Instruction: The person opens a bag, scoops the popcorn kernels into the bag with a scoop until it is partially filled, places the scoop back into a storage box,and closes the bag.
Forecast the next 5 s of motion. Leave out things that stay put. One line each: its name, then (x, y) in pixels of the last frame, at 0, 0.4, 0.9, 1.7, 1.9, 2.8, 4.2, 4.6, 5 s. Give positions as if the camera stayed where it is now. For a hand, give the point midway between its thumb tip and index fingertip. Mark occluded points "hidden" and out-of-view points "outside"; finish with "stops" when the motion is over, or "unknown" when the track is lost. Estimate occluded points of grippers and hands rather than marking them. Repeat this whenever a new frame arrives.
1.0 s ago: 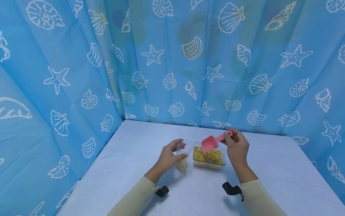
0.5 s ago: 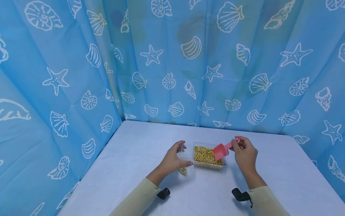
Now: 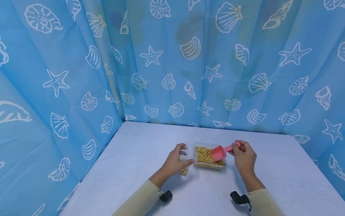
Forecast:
pink plastic scoop: (220, 152) (219, 153) (219, 154) (218, 154) (218, 154) (219, 148) (211, 148) (208, 149) (208, 150)
small clear plastic bag: (185, 160) (188, 159) (184, 163) (183, 165) (183, 166) (183, 167) (184, 171) stops
right hand: (234, 140) (235, 143) (236, 147) (236, 149) (236, 149) (237, 142) (227, 139) stops

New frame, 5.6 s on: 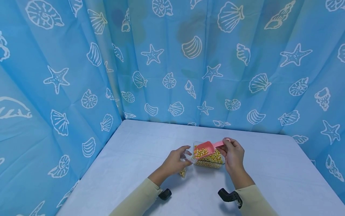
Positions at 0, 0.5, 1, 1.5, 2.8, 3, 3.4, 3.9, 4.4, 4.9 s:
pink plastic scoop: (207, 148) (206, 147) (206, 146) (206, 146) (204, 144) (205, 144) (210, 144) (218, 148) (219, 146) (215, 150)
small clear plastic bag: (183, 170) (183, 170) (183, 169) (183, 168) (183, 167) (183, 167) (183, 165) (184, 166) (185, 169) (190, 163)
right hand: (224, 137) (224, 135) (223, 134) (223, 133) (222, 131) (222, 131) (228, 131) (236, 137) (237, 139) (232, 142)

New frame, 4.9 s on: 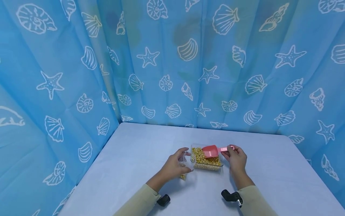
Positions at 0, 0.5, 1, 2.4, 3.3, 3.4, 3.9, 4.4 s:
pink plastic scoop: (213, 151) (211, 152) (212, 151) (207, 149) (205, 150) (204, 150) stops
small clear plastic bag: (187, 165) (185, 165) (183, 171) stops
right hand: (230, 143) (227, 143) (228, 145) (224, 139) (221, 138) (221, 138) (220, 136) (219, 134)

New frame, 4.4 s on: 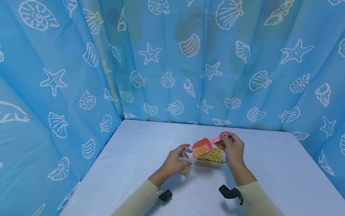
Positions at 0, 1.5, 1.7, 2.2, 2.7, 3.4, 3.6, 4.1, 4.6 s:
pink plastic scoop: (205, 146) (206, 141) (209, 140) (217, 148) (219, 153) (216, 155) stops
right hand: (222, 132) (225, 128) (227, 128) (234, 136) (236, 141) (233, 146) stops

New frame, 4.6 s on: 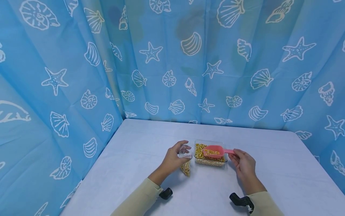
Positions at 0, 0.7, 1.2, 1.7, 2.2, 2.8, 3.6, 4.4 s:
pink plastic scoop: (217, 151) (216, 145) (214, 144) (208, 146) (206, 147) stops
right hand: (235, 146) (235, 139) (232, 136) (226, 136) (225, 136) (223, 134) stops

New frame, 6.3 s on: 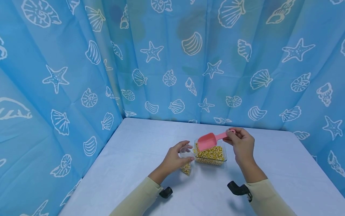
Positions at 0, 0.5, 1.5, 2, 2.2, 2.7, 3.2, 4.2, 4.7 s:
pink plastic scoop: (209, 140) (214, 142) (216, 146) (213, 147) (211, 148) (211, 148) (212, 147) (214, 144) (211, 143)
right hand: (228, 128) (232, 131) (233, 137) (229, 139) (227, 140) (226, 141) (229, 142) (233, 138) (229, 136)

